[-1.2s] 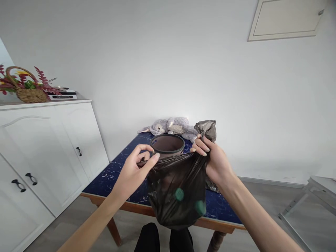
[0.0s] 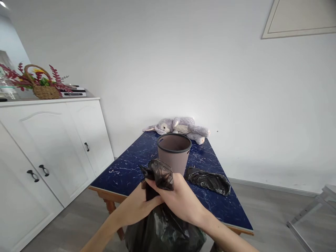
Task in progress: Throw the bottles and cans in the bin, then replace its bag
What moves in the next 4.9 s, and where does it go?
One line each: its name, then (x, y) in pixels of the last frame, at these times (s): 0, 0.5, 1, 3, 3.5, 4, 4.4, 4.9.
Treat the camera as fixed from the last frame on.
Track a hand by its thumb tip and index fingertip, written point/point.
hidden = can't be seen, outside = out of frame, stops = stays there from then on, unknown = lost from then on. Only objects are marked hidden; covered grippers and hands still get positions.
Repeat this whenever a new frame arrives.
filled black trash bag: (164, 224) (164, 216) (164, 233) (160, 232) (170, 229) (175, 198) (186, 202) (180, 191)
left hand: (164, 198)/(165, 180) (140, 176)/(147, 180) (156, 185)/(158, 193) (175, 189)/(184, 166) (174, 193)/(169, 174) (176, 175)/(174, 178) (182, 169)/(179, 174) (176, 166)/(174, 163)
right hand: (150, 179)/(159, 191) (194, 160)/(192, 180) (171, 181)/(176, 199) (163, 173)/(158, 167) (168, 164)/(160, 163) (182, 150)/(176, 165) unknown

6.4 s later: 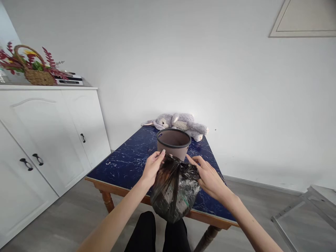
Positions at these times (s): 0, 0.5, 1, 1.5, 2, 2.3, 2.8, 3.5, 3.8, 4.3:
filled black trash bag: (175, 189) (173, 194) (173, 195) (214, 169) (201, 152) (199, 152) (202, 152) stops
empty black bin liner: (210, 181) (210, 181) (210, 181) (210, 181) (210, 181) (210, 181) (210, 181) (207, 169) (205, 168) (211, 169)
left hand: (167, 151)/(166, 157) (159, 162)/(159, 166) (154, 161)/(160, 165) (152, 166)/(150, 171) stops
right hand: (204, 178)/(186, 155) (193, 184)/(189, 168) (184, 178)/(184, 182) (223, 146)/(224, 149) (210, 139)/(210, 143) (208, 144)/(207, 146) (209, 178)/(211, 172) (216, 184)/(225, 181) (216, 184)/(219, 186) (222, 185)/(223, 188)

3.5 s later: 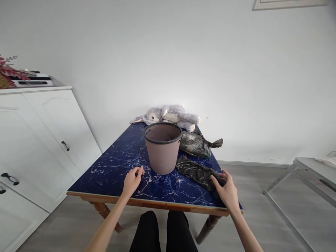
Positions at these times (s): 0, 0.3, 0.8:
right hand: (213, 176)/(221, 171) (213, 176)/(216, 177) (218, 177)/(220, 179)

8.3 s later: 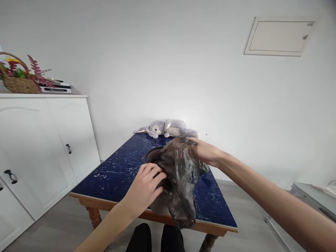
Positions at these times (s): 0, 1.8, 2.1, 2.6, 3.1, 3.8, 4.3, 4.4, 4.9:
small mauve waste bin: (162, 183) (165, 178) (183, 172) (205, 169) stops
empty black bin liner: (180, 175) (167, 172) (183, 171) (205, 167) stops
left hand: (162, 184)/(169, 181) (163, 187)/(142, 154) (155, 195)/(148, 169) (146, 185)/(144, 176) (144, 185)/(144, 178) (141, 184)/(144, 181) (141, 185)/(143, 186) stops
right hand: (178, 145)/(179, 147) (178, 156)/(176, 148) (198, 159)/(194, 146) (221, 158)/(224, 145) (175, 201)/(170, 191) (176, 200)/(172, 191) (179, 198)/(174, 194) stops

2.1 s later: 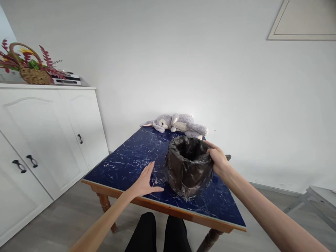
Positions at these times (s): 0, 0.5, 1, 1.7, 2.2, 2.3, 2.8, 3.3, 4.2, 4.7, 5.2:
small mauve waste bin: (189, 167) (213, 165) stops
empty black bin liner: (189, 165) (213, 163) stops
left hand: (161, 187)/(154, 161) (152, 177)/(150, 168) (150, 176)/(149, 170) (147, 175)/(150, 173) (147, 176)/(149, 177) (147, 177)/(149, 177) (146, 175)/(148, 176) (146, 174)/(147, 175) (162, 202)/(156, 185) (162, 199)/(157, 183) (161, 199)/(157, 183)
right hand: (206, 154)/(202, 141) (233, 154)/(237, 141) (181, 194)/(176, 184) (181, 193)/(178, 184) (185, 191)/(180, 187) (185, 191)/(180, 187) (186, 190)/(180, 186) (187, 190)/(180, 185) (189, 208)/(180, 198) (226, 178)/(221, 158) (219, 173)/(216, 157)

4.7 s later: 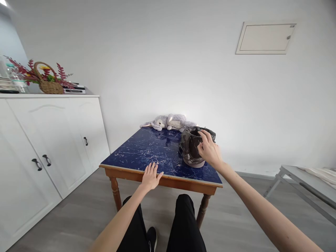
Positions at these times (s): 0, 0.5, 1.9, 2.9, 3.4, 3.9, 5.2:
left hand: (162, 173)/(157, 164) (162, 173)/(158, 164) (161, 173)/(158, 164) (158, 173)/(160, 166) (157, 173)/(160, 166) (157, 173)/(160, 166) (168, 147)/(165, 151)

